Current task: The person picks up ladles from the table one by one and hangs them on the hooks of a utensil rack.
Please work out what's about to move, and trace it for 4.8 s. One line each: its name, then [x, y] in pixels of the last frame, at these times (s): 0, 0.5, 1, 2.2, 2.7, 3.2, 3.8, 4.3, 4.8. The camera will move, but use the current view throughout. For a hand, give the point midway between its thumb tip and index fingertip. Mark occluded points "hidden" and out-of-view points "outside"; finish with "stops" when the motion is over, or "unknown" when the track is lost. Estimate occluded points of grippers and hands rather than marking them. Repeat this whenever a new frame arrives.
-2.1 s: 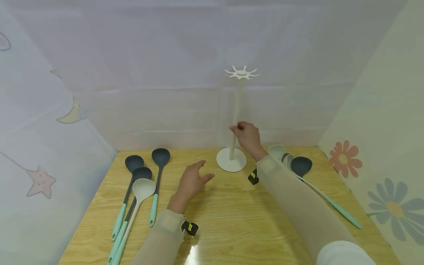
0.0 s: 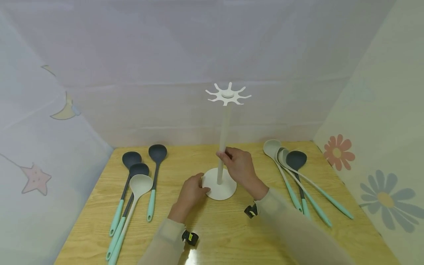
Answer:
white utensil rack: [223, 144] [223, 147] [223, 154] stops
dark ladle with mint handle: [155, 182] [155, 182] [155, 182] [155, 182] [155, 182] [155, 181] [163, 176] [167, 168] [170, 166]
left hand: [211, 182] [210, 189] [211, 194] [184, 190] [158, 198] [155, 198] [173, 185] [178, 172] [180, 166]
right hand: [223, 155] [221, 161] [222, 167] stops

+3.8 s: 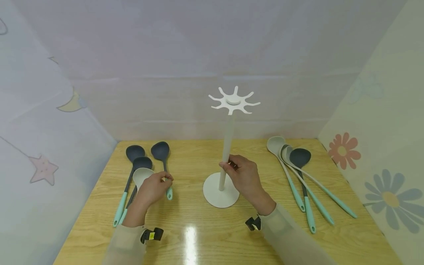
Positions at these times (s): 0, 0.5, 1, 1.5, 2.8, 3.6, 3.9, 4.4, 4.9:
dark ladle with mint handle: [166, 170] [170, 163] [174, 161] [180, 163] [205, 154] [217, 156] [216, 158] [218, 156] [222, 154]
left hand: [175, 179] [181, 167] [183, 161] [187, 157] [218, 137] [229, 142] [229, 142] [232, 140] [234, 139]
right hand: [226, 164] [226, 164] [225, 163] [226, 161] [227, 155] [227, 155] [228, 155] [227, 155] [251, 126]

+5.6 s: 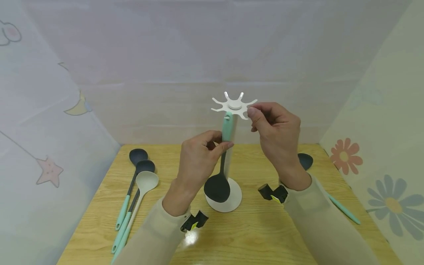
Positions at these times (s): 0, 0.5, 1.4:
left hand: [236, 142] [235, 141] [193, 153]

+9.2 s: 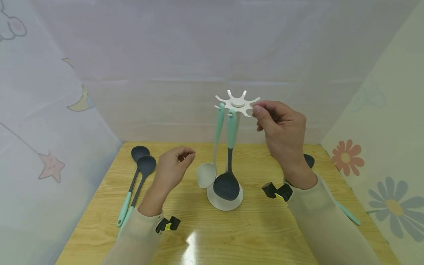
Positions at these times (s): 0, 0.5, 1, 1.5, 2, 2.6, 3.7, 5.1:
dark ladle with mint handle: [135, 199] [135, 199] [135, 199] [135, 199] [135, 199] [136, 198] [148, 195] [173, 173]
left hand: [199, 155] [175, 171] [157, 181] [142, 188] [138, 200] [137, 205] [150, 195] [178, 171]

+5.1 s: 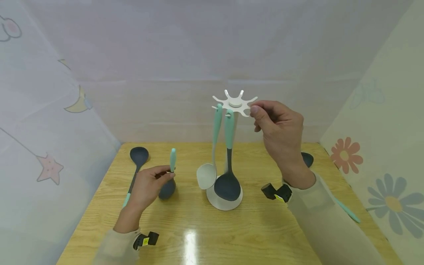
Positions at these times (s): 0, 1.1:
dark ladle with mint handle: [171, 174] [189, 144]
left hand: [177, 172] [195, 143]

